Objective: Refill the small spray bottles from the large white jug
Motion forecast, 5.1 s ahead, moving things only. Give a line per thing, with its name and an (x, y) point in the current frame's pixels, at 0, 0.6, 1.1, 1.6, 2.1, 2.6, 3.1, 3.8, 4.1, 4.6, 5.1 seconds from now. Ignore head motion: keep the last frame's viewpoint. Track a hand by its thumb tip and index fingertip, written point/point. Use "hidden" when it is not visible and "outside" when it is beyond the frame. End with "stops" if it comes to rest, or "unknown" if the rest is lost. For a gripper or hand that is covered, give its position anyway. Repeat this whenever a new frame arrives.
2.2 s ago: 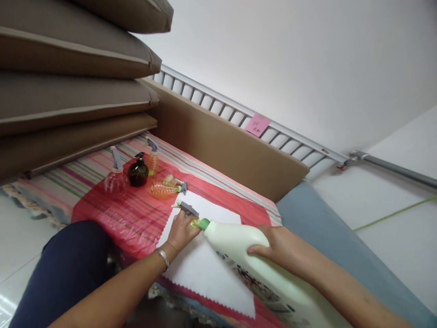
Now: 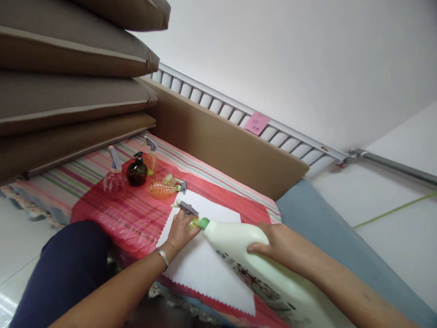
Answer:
large white detergent jug: (263, 268) (262, 267) (262, 267) (262, 268) (249, 272) (254, 226) (224, 189) stops
gray trigger spray head: (188, 209) (187, 209) (188, 209) (187, 209) (184, 207) (183, 206) (182, 207) (186, 208) (186, 200) (230, 211) (235, 205)
right hand: (250, 245)/(256, 239) (250, 244)/(257, 238) (250, 244)/(256, 238) (249, 244)/(257, 239) (252, 257)/(254, 252) (273, 233)/(273, 239) (227, 195)/(228, 200) (195, 213)/(198, 202) (190, 204)/(187, 202) (226, 214)/(223, 208) (231, 208)/(229, 207)

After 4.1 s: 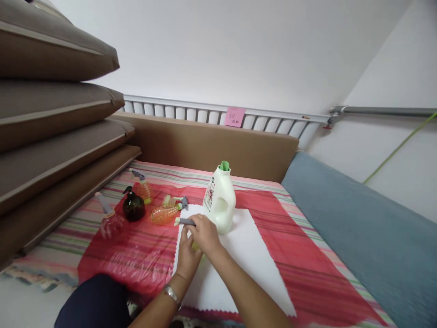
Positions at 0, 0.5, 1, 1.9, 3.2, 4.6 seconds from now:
gray trigger spray head: (186, 221) (224, 222) (228, 214) (211, 217) (203, 228) (204, 227)
left hand: (201, 242)/(201, 232) (207, 244)/(201, 232) (207, 246)/(200, 233) (207, 246)/(201, 232) (205, 251)/(201, 232) (196, 243)/(200, 228)
right hand: (190, 224)/(188, 223) (221, 227)/(217, 221) (224, 218)/(223, 216) (209, 221)/(210, 223) (197, 237)/(199, 232) (196, 236)/(201, 232)

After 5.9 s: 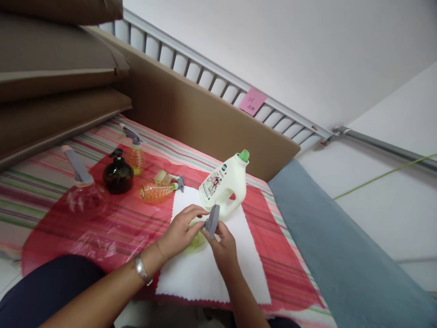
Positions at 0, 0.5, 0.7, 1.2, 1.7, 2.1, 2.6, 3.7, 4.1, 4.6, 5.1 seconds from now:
left hand: (204, 222)/(212, 215) (218, 229)/(227, 222) (214, 225)/(224, 219) (213, 221)/(221, 216) (213, 219)/(221, 222) (212, 219)/(214, 220) (206, 232)/(208, 219) (211, 234)/(208, 225) (211, 235)/(208, 224) (210, 236)/(212, 228) (210, 238)/(214, 222)
right hand: (205, 230)/(205, 224) (208, 231)/(209, 223) (205, 229)/(207, 223) (204, 227)/(204, 218) (228, 264)/(224, 254) (215, 219)/(210, 219) (214, 214)/(209, 211) (212, 218)/(210, 216) stops

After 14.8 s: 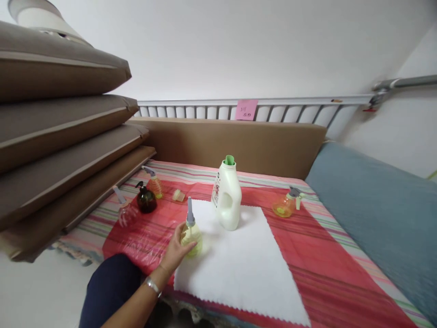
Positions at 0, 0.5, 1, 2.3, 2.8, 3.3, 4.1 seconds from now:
gray trigger spray head: (190, 214) (193, 214) (200, 217) (201, 217) (199, 216) (203, 217) (190, 218)
left hand: (194, 240)/(187, 223) (195, 243)/(189, 223) (198, 246)/(193, 225) (200, 245)/(196, 224) (199, 245)/(194, 225) (193, 244)/(195, 224) (197, 224)/(198, 219)

